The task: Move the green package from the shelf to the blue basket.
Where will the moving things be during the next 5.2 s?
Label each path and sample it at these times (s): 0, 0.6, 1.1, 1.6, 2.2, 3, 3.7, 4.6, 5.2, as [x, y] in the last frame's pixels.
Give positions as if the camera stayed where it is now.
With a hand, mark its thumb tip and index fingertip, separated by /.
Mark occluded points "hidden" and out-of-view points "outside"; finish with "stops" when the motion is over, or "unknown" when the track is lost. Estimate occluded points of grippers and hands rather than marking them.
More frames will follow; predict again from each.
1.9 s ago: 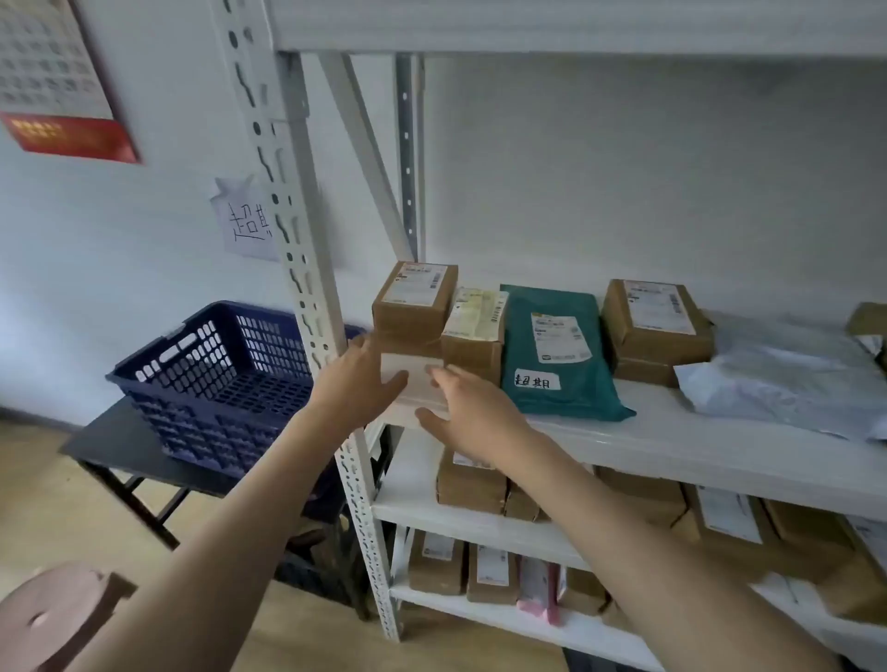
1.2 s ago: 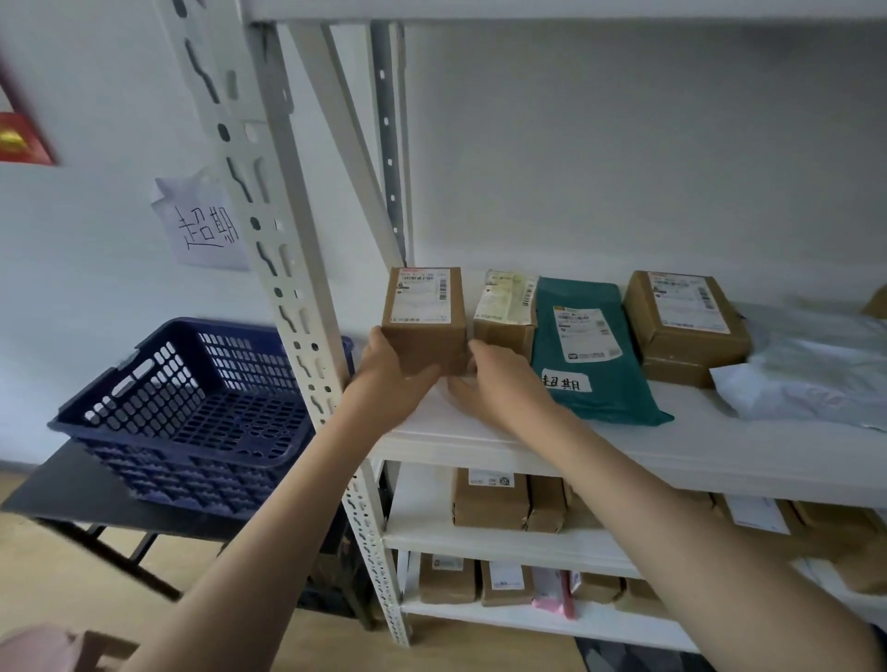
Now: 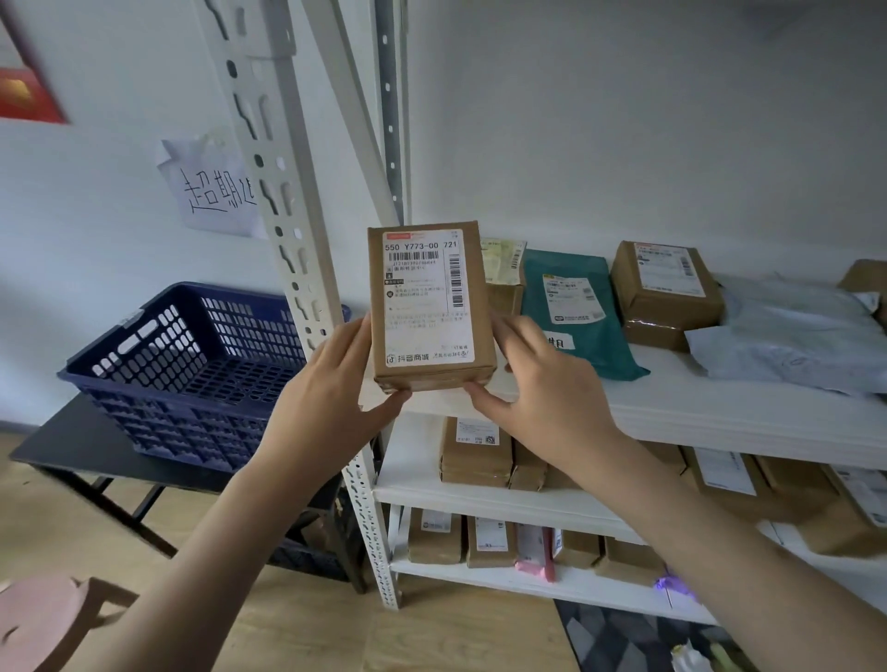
brown carton with white label: [430, 305] [418, 321] [419, 283] stops
narrow carton with yellowish label: [503, 274] [503, 274] [503, 274] [503, 274] [503, 274] [505, 335] [506, 332] [491, 315] [494, 293]
left hand: [407, 393]/[383, 317] [398, 388]/[393, 337] [394, 333]/[382, 297] [445, 370]/[433, 352] [479, 348]/[465, 337] [481, 400]/[478, 367] [487, 401]/[468, 335] [480, 365]/[469, 319] [483, 358]/[474, 362]
right hand: [464, 380]/[484, 317] [439, 374]/[451, 343] [433, 322]/[442, 317] [518, 331]/[521, 317] [519, 326]/[528, 311] [520, 399]/[531, 388] [510, 402]/[527, 340] [494, 364]/[509, 342] [590, 352]/[601, 334]

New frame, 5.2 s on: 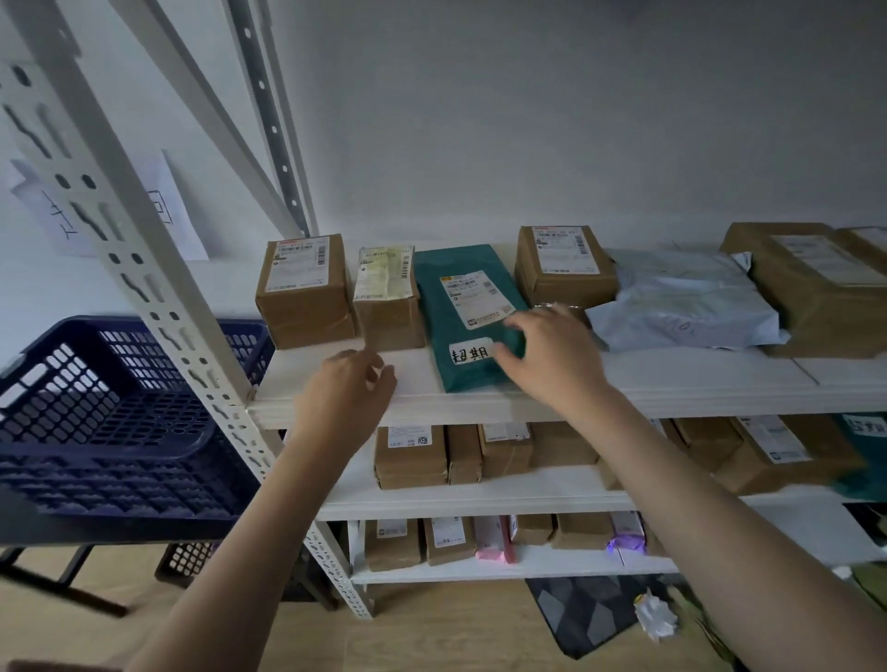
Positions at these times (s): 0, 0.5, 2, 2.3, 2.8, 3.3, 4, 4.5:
green mailer package: [471, 312] [490, 321] [494, 348] [496, 282] [471, 303] [360, 400] outside outside
left hand: [388, 364]/[382, 368] [461, 380]/[444, 384] [445, 377]/[432, 353] [446, 359]/[423, 312] [431, 374]/[410, 328] [322, 491]/[312, 441] outside outside
right hand: [493, 343]/[505, 323] [537, 369]/[537, 379] [523, 384]/[537, 348] [532, 360]/[548, 311] [509, 363]/[527, 316] [428, 482]/[438, 390] outside outside

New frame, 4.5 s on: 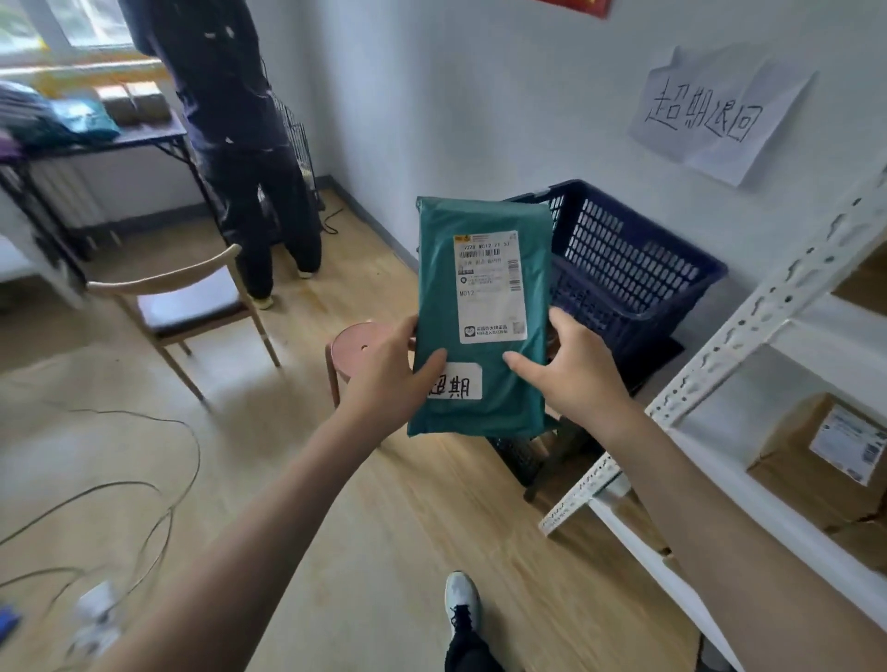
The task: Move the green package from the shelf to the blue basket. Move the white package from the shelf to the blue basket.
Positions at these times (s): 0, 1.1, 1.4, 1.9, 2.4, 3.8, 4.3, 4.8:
green mailer package: [482, 316] [616, 218] [634, 266] [621, 310] [610, 299] [620, 304] [620, 304] hidden
left hand: [442, 350]/[434, 320] [589, 215]/[594, 212] [597, 264]/[602, 267] [596, 306]/[601, 308] [595, 288]/[593, 289] [710, 306]/[735, 299] outside outside
right hand: [505, 356]/[522, 328] [617, 229]/[635, 227] [619, 286]/[635, 288] [617, 322]/[634, 327] [620, 306]/[635, 306] [744, 317]/[776, 318] outside outside

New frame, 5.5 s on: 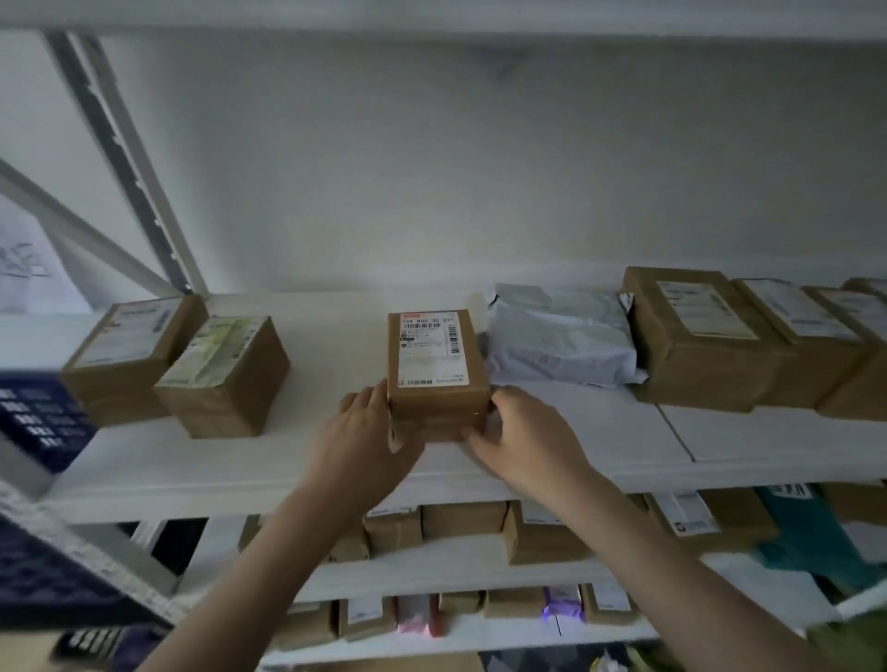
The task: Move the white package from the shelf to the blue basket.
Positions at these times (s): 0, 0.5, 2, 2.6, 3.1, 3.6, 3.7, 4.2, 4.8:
brown carton with white label: [437, 371] [427, 405] [316, 379] stops
white plastic mailer package: [560, 337] [560, 337] [560, 337] [560, 337] [562, 333] [575, 365] [583, 389] [588, 432] [617, 369]
left hand: [416, 426]/[400, 395] [422, 477]/[390, 427] [273, 483]/[269, 471] [477, 452]/[468, 427] [501, 383]/[489, 360] [523, 428]/[504, 410] [530, 456]/[512, 436] [523, 504]/[496, 419] [586, 454]/[533, 387]
right hand: [461, 427]/[481, 424] [445, 480]/[452, 424] [389, 438]/[397, 387] [602, 416]/[624, 368] [598, 385]/[618, 374] [626, 430]/[630, 403] [637, 457]/[637, 413] [658, 527]/[654, 507] [672, 415]/[683, 411]

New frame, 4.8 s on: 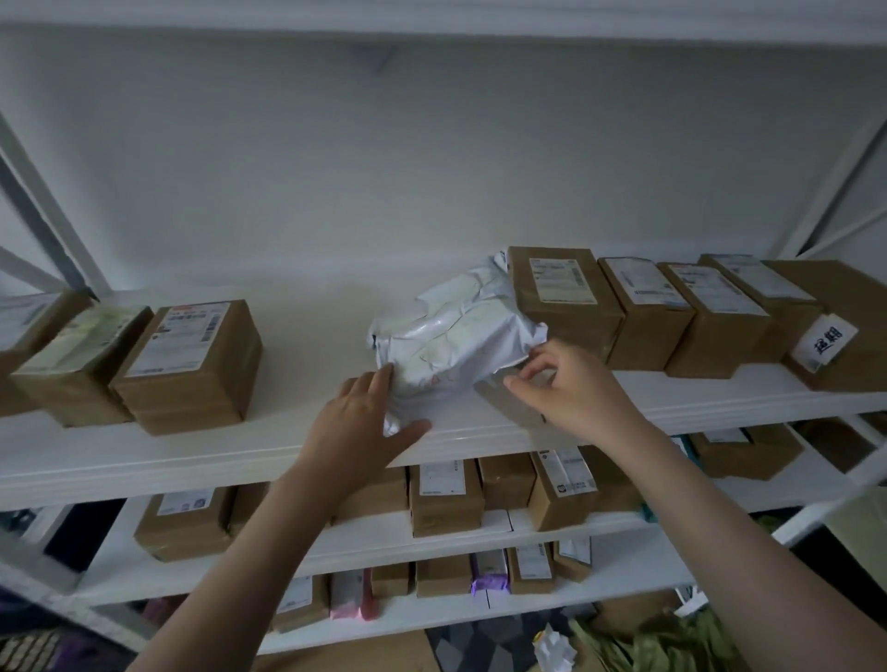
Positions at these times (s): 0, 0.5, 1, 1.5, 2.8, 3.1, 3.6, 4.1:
white plastic mailer package: [455, 337] [394, 309] [311, 335] [394, 346] [362, 324] [245, 366] outside hidden
left hand: [429, 416]/[392, 359] [354, 357]/[339, 330] [247, 377]/[257, 339] [345, 397]/[333, 385] [331, 403]/[303, 371] [209, 467]/[168, 433] outside unknown
right hand: [503, 376]/[519, 373] [409, 328]/[420, 282] [358, 375]/[371, 340] [453, 379]/[463, 345] [426, 382]/[442, 353] [337, 425]/[355, 384] outside outside

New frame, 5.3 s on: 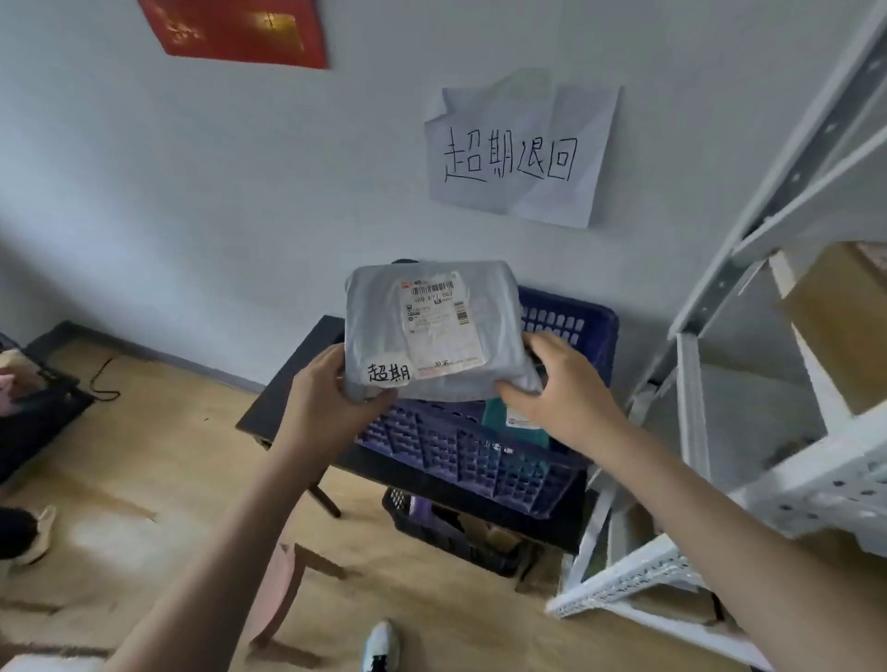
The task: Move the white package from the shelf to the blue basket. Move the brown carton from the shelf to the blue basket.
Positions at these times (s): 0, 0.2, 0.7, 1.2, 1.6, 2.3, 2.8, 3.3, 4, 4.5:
white plastic mailer package: [435, 328] [466, 297] [487, 324] [450, 347] [448, 356] [446, 359] [446, 359] [446, 359] hidden hidden
left hand: [399, 394]/[378, 361] [422, 335]/[414, 309] [448, 342]/[449, 322] [417, 362]/[417, 349] [413, 372]/[415, 354] [407, 351]/[412, 324] [434, 379]/[442, 338] outside/[823, 563] outside outside
right hand: [493, 386]/[508, 350] [501, 344]/[521, 328] [504, 366]/[525, 361] [464, 380]/[481, 375] [463, 394]/[483, 374] [468, 375]/[493, 350] [506, 410]/[535, 376] outside unknown

